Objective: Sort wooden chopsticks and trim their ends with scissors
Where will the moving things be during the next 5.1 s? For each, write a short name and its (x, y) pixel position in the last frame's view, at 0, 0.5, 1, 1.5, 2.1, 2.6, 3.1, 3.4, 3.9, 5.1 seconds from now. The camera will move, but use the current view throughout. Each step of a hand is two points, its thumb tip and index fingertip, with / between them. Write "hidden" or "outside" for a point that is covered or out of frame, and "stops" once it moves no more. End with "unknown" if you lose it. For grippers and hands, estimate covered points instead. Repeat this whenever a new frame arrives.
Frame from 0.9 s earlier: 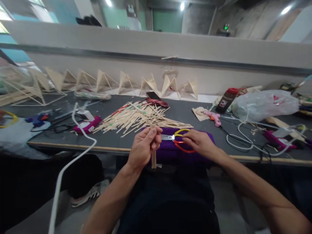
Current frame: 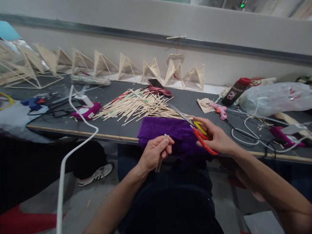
scissors with red and yellow handles: (196, 129) (195, 152) (196, 154) (195, 157) (197, 159) (195, 158) (196, 157) (197, 157) (198, 154) (195, 150)
bundle of wooden chopsticks: (162, 153) (169, 156) (173, 152) (174, 156) (177, 159) (176, 160) (174, 164) (174, 171) (177, 171) (166, 149)
left hand: (169, 140)/(173, 144) (178, 147)/(179, 153) (177, 151)/(179, 156) (179, 155)/(183, 159) (183, 157)/(185, 163) (182, 158)/(184, 161) (182, 158)/(185, 164) (180, 155)/(179, 166) (183, 154)/(184, 157) (176, 145)/(177, 143)
right hand: (198, 143)/(193, 119) (203, 176)/(190, 145) (202, 178)/(190, 148) (203, 182)/(189, 149) (200, 167)/(186, 153) (200, 164)/(188, 153) (199, 163)/(187, 150) (201, 162)/(187, 153) (203, 161)/(188, 149) (196, 168)/(186, 140)

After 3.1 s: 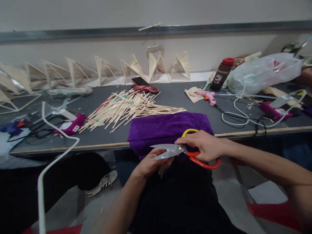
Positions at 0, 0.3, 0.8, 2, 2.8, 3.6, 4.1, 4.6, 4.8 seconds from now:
scissors with red and yellow handles: (187, 150) (188, 150) (188, 147) (184, 144) (184, 145) (183, 142) (185, 144) (186, 147) (185, 147)
bundle of wooden chopsticks: (164, 162) (166, 169) (168, 168) (154, 149) (155, 151) (155, 147) (157, 150) (159, 152) (159, 152)
left hand: (170, 155)/(175, 160) (169, 152)/(170, 163) (172, 151)/(174, 153) (163, 143)/(165, 141) (164, 143)/(166, 141) (164, 141)/(165, 139) (165, 143)/(167, 144) (167, 146)/(171, 144) (167, 146)/(170, 143)
right hand: (190, 156)/(176, 145) (191, 155)/(177, 148) (193, 153)/(177, 144) (185, 162)/(174, 136) (183, 160)/(173, 138) (184, 153)/(174, 135) (185, 161)/(175, 136) (185, 165)/(174, 140) (187, 157)/(173, 140)

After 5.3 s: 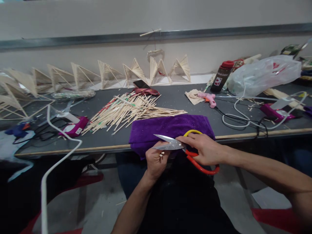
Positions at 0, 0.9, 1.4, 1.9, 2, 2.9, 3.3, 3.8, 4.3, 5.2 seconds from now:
scissors with red and yellow handles: (187, 148) (188, 149) (187, 150) (187, 148) (187, 148) (186, 147) (187, 148) (193, 136) (188, 127) (200, 121)
bundle of wooden chopsticks: (162, 155) (162, 155) (162, 155) (162, 153) (162, 153) (162, 153) (163, 154) (156, 151) (141, 153) (139, 154)
left hand: (170, 148)/(173, 146) (171, 149)/(175, 147) (169, 150)/(174, 149) (171, 149)/(173, 148) (171, 149)/(173, 147) (170, 148)/(173, 146) (170, 149)/(173, 146) (162, 142)/(166, 140) (129, 141)/(142, 142) (141, 135)/(146, 136)
right hand: (191, 155)/(176, 139) (188, 169)/(177, 141) (190, 158)/(176, 144) (191, 155)/(177, 141) (191, 155)/(177, 141) (186, 167)/(176, 140) (188, 157)/(176, 142) (191, 141)/(184, 133) (188, 130)/(182, 121) (200, 124)/(198, 114)

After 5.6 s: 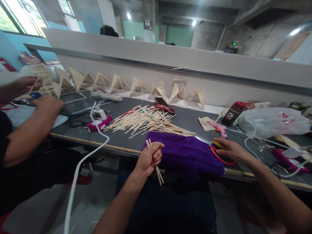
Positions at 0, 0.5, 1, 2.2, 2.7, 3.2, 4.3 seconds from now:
bundle of wooden chopsticks: (155, 161) (157, 163) (155, 134) hidden (186, 123) (183, 120) (160, 108)
left hand: (161, 144)/(163, 147) (163, 145)/(166, 148) (154, 118)/(161, 123) unknown
right hand: (217, 150)/(213, 140) (262, 130)/(269, 122) (166, 150)/(168, 153) unknown

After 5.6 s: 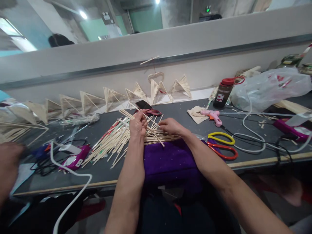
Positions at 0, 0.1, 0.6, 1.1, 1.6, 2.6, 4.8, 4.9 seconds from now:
bundle of wooden chopsticks: (139, 117) (139, 120) (147, 104) (162, 109) (162, 108) (173, 119) (138, 129) (135, 128)
single wooden chopstick: hidden (157, 122) (163, 109) hidden hidden hidden hidden hidden
left hand: (144, 110)/(145, 112) (147, 109)/(147, 112) (158, 98)/(157, 102) (165, 98)/(167, 103) (167, 101)/(170, 105) (180, 117)/(180, 122) (138, 128)/(152, 136) (135, 126)/(149, 134)
right hand: (161, 128)/(158, 130) (162, 121)/(159, 124) (168, 117)/(169, 121) (174, 122)/(174, 124) (180, 113)/(178, 113) (174, 112)/(172, 115) (124, 129)/(127, 129) (121, 127)/(123, 127)

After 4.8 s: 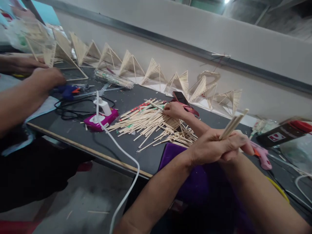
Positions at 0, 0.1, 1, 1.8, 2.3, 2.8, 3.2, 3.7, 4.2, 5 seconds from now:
bundle of wooden chopsticks: (226, 133) (222, 130) (229, 135) (231, 137) (230, 137) (231, 139) (230, 139) (238, 144) (237, 146) (222, 128)
single wooden chopstick: hidden hidden hidden hidden hidden hidden hidden hidden (172, 114) (235, 133)
left hand: (252, 138)/(254, 157) (245, 132)/(250, 152) (249, 140)/(257, 155) (250, 141)/(256, 156) (249, 142)/(252, 155) (253, 147)/(256, 166) (253, 149)/(255, 167) (261, 161)/(263, 181) (261, 160)/(265, 180) (248, 135)/(234, 134)
right hand: (163, 112)/(164, 114) (159, 109)/(161, 110) (177, 132)/(176, 133) (178, 114)/(177, 115) (185, 124)/(187, 125) (158, 129)/(156, 129) (157, 122)/(158, 121) (150, 123)/(150, 124) (170, 104)/(166, 100) (243, 123)/(243, 121)

